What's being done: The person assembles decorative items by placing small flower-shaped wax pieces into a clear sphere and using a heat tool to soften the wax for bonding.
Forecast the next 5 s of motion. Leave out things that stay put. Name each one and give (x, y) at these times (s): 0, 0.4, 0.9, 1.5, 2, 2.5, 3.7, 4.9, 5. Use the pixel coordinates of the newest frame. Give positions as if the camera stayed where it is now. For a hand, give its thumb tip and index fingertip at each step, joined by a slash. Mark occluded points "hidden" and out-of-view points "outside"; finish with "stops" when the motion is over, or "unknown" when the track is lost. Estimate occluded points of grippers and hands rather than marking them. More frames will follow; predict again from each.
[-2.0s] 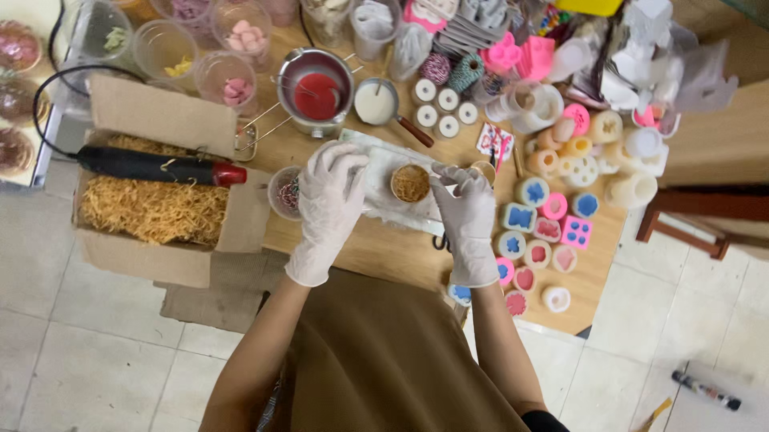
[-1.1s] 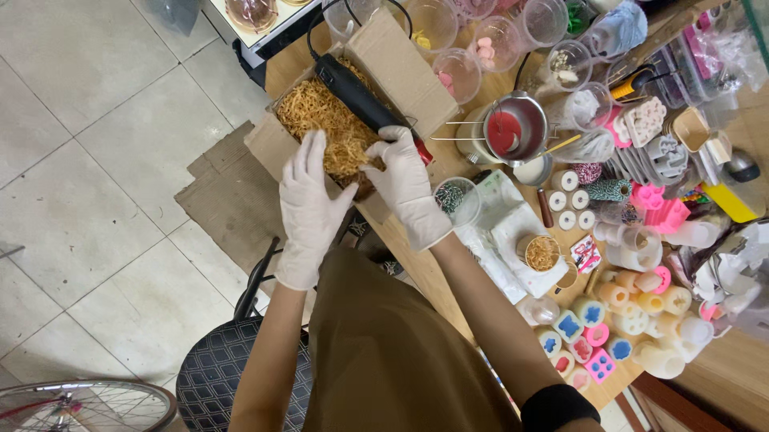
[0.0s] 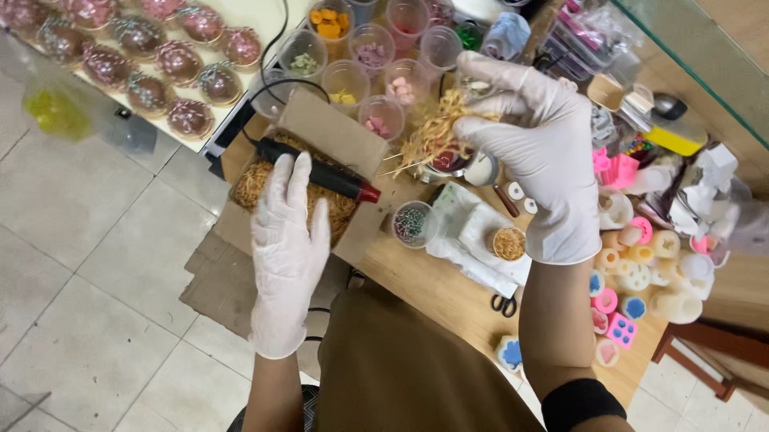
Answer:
clump of shredded paper: (435, 130) (528, 197) (567, 251) (521, 248) (530, 247) (528, 244) (529, 242) stops
left hand: (329, 205)/(306, 154) (526, 205)/(530, 182) (566, 231)/(586, 231) (532, 227)/(541, 210) (539, 235)/(553, 231) (530, 242)/(546, 233) (543, 239)/(558, 226) (525, 253)/(529, 243) (529, 254)/(530, 242)
right hand: (466, 119)/(470, 75) (560, 208)/(567, 191) (570, 261)/(573, 251) (536, 257)/(540, 245) (538, 246)/(549, 240) (535, 251)/(542, 238) (540, 254)/(544, 249) (553, 269)/(566, 254) (603, 293)/(622, 286)

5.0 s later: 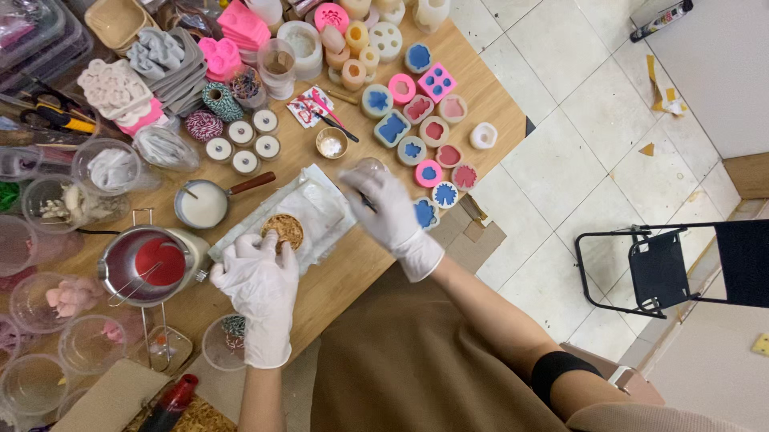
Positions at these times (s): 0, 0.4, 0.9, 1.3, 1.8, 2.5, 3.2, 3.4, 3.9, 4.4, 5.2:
round translucent cream silicone mold: (453, 108) (467, 105) (474, 98) (455, 178) (366, 225) (313, 219) (307, 216) (307, 218) (306, 217) (287, 228) (294, 231)
pink molded wax piece: (453, 108) (464, 105) (473, 97) hidden hidden hidden hidden hidden hidden hidden (278, 227)
left hand: (288, 247)/(274, 240) (290, 249)/(265, 247) (408, 229)/(380, 203) (465, 220)/(417, 174) (361, 238)/(349, 225) (318, 230)/(293, 215) (303, 228)/(283, 211) (306, 230)/(283, 212) (309, 228)/(282, 214) (293, 243)/(260, 234) (301, 245)/(267, 234)
right hand: (347, 199)/(344, 179) (477, 122)/(482, 90) (467, 112)/(480, 83) (472, 175)/(454, 159) (375, 220)/(357, 212) (326, 223)/(309, 200) (326, 226)/(303, 198) (325, 225)/(309, 196) (325, 219)/(313, 186) (309, 232)/(295, 199) (318, 231)/(298, 201)

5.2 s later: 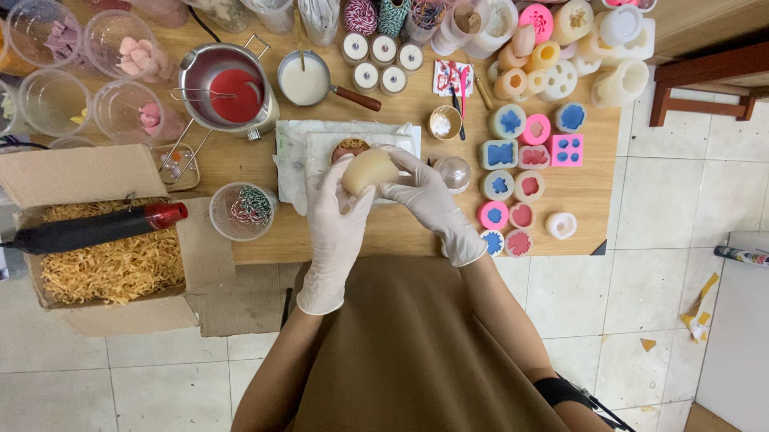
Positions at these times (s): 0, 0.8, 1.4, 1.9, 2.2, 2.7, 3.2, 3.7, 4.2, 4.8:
round translucent cream silicone mold: (370, 173) (435, 210) (579, 233) (584, 197) (579, 197) (571, 196) stops
pink molded wax piece: (345, 155) (345, 155) (345, 155) (345, 155) (345, 155) (362, 159) (370, 163) (430, 160) (401, 167) (401, 167)
wooden-handled awl: (484, 92) (484, 92) (484, 92) (484, 92) (484, 92) (484, 92) (484, 92) (484, 92) (484, 92) (479, 109)
left hand: (372, 188)/(353, 157) (414, 225)/(400, 181) (486, 247)/(487, 218) (438, 260)/(429, 234) (404, 267)/(392, 244) (362, 246)/(352, 221) (343, 211)/(325, 183) (362, 206)/(340, 169) (345, 232)/(311, 200) (258, 329)/(225, 322)
right hand: (385, 188)/(388, 151) (432, 248)/(456, 173) (552, 245)/(590, 215) (572, 194)/(599, 180) (568, 169)/(588, 150) (356, 186)/(359, 145) (357, 189)/(357, 141) (419, 173)/(428, 155) (478, 148)/(482, 133) (489, 86)/(490, 91)

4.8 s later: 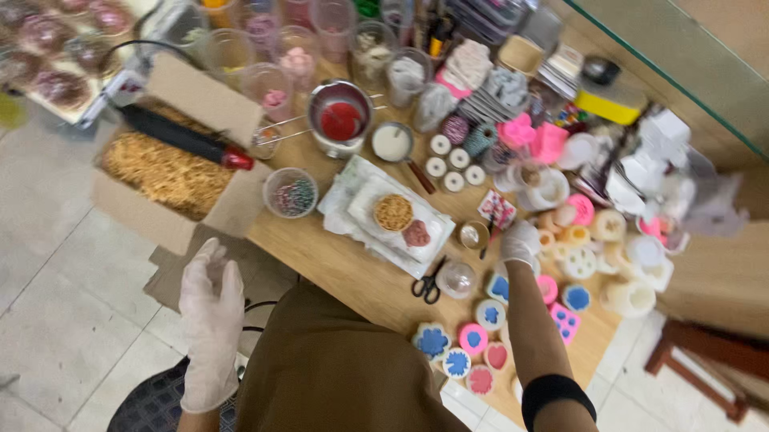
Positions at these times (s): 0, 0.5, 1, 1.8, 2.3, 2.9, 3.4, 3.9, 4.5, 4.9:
black and red heat gun: (186, 137) (184, 155) (177, 152) (195, 102) (206, 103) (208, 107) (208, 107) (204, 106) stops
wooden-handled awl: (499, 233) (485, 234) (262, 204) (200, 141) (206, 147) (195, 138) (193, 137) (176, 131) (183, 142) (190, 148)
left hand: (231, 266)/(213, 244) (94, 124)/(74, 152) (79, 94)/(53, 101) outside/(44, 9) (36, 20)/(77, 19) (44, 22)/(83, 14) (47, 28)/(92, 25) (44, 28)/(86, 20) (48, 36)/(92, 32) (53, 38)/(98, 40)
right hand: (512, 221)/(511, 226) (488, 230)/(501, 235) (257, 208)/(259, 201) (176, 155)/(190, 151) (186, 157)/(189, 157) (177, 147)/(180, 150) (187, 144)/(183, 142) (168, 141)/(159, 139) (173, 152)/(170, 150) (175, 156)/(187, 148)

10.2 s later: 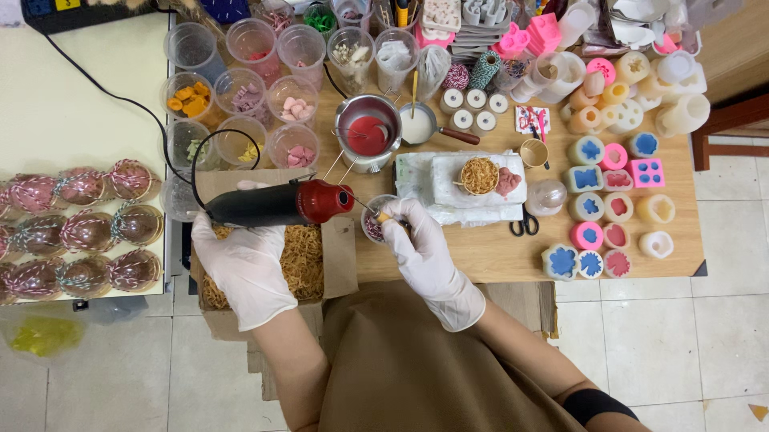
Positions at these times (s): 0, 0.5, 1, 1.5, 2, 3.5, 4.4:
wooden-handled awl: (381, 215) (382, 211) (383, 209) (384, 207) (385, 207) (384, 215) (390, 229)
right hand: (388, 227)/(383, 219) (390, 221)/(386, 214) (391, 220)/(386, 213) (392, 218)/(388, 211) (391, 217)/(388, 211) (388, 228)/(390, 217) (394, 239)/(397, 228)

